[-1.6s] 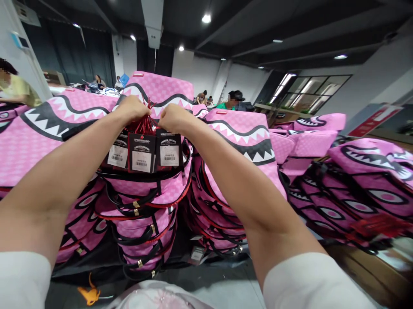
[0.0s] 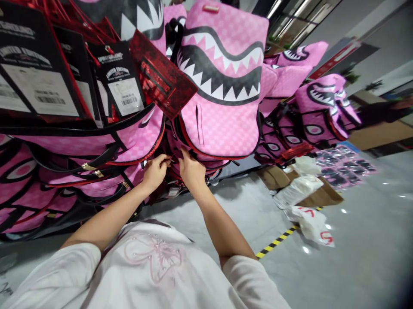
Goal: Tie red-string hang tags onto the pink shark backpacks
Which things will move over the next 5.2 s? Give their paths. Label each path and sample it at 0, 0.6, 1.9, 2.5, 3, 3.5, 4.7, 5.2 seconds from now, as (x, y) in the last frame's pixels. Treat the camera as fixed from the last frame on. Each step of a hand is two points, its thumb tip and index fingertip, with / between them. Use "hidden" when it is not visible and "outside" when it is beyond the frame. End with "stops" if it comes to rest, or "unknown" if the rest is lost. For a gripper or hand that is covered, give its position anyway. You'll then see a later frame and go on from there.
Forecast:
red and black hang tag: (175, 188) (181, 176) (177, 176) (180, 172) (177, 178) (176, 180) (182, 174) (182, 173)
left hand: (168, 162)/(173, 158) (182, 159)/(189, 158) (172, 165)/(175, 163) (180, 161)/(181, 162) (179, 164)/(184, 165) (179, 166)/(183, 166) (179, 163)/(178, 164) (177, 164)/(179, 161)
right hand: (182, 159)/(183, 152) (190, 161)/(190, 157) (194, 168)/(194, 169) (187, 161)/(186, 162) (184, 159)/(183, 160) stops

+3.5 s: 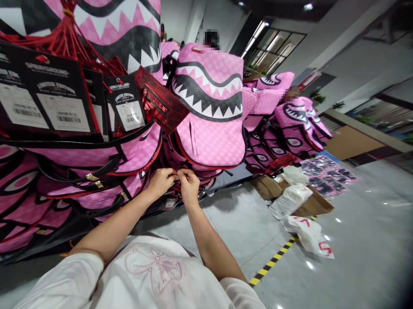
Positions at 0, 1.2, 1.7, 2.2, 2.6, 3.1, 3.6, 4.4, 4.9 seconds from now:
red and black hang tag: (173, 189) (169, 181) (168, 180) hidden hidden hidden hidden hidden (167, 179)
left hand: (175, 175)/(179, 176) (175, 173)/(174, 174) (174, 174)/(175, 172) (173, 173)/(173, 171) (174, 172)/(174, 171) (175, 173)/(176, 171) (174, 174)/(178, 174) (176, 175)/(178, 175) (101, 134)/(114, 134)
right hand: (180, 171)/(179, 172) (180, 170)/(178, 171) (179, 170)/(178, 172) (180, 170)/(178, 172) (182, 170)/(180, 172) (182, 171)/(181, 172) (181, 171)/(181, 172) (178, 172)/(181, 172) (195, 163)/(197, 160)

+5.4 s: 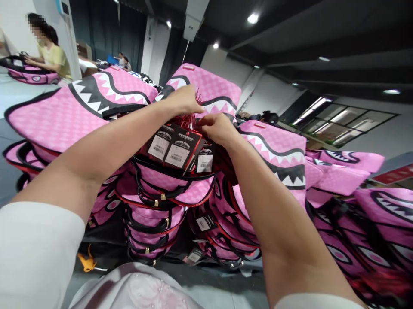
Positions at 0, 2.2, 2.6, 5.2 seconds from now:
red and black hang tag: hidden (190, 280) (126, 260) (109, 251)
right hand: (198, 121)/(200, 124) (194, 234)/(189, 228) (140, 255)/(135, 251) unknown

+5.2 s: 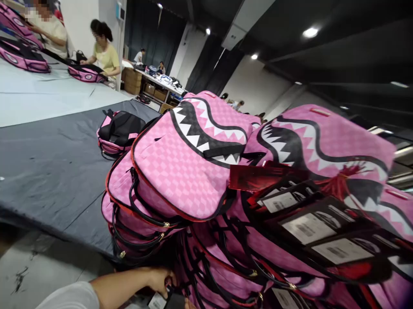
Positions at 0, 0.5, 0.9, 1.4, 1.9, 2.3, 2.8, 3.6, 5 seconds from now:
left hand: (165, 300)/(175, 288) (171, 292)/(178, 295) unknown

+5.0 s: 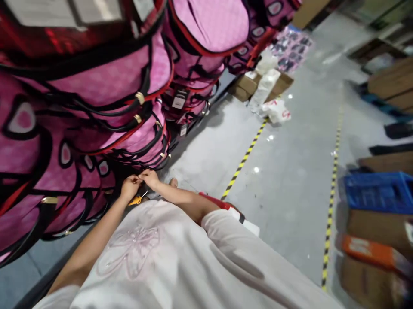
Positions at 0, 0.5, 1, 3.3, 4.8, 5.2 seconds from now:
red and black hang tag: hidden hidden hidden hidden (173, 157) (127, 195)
left hand: (141, 179)/(140, 181) (132, 177)/(132, 176) (141, 177)/(140, 178) (144, 180)/(143, 179) (134, 135)/(139, 133) (114, 182)/(122, 179)

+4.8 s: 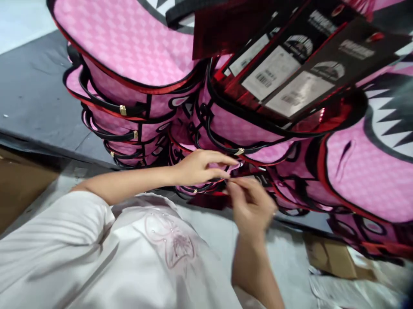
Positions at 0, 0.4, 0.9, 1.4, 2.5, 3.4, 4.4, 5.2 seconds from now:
red and black hang tag: (213, 200) (156, 176) hidden hidden (156, 178) hidden (152, 181) (155, 183)
left hand: (211, 159)/(213, 162) (164, 162)/(167, 166) (159, 165)/(162, 167) unknown
right hand: (231, 188)/(229, 186) (163, 171)/(162, 172) (168, 174)/(170, 171) (171, 176)/(171, 172) (165, 176)/(167, 179) (164, 171)/(167, 175) (170, 170)/(169, 174) (168, 172)/(167, 173)

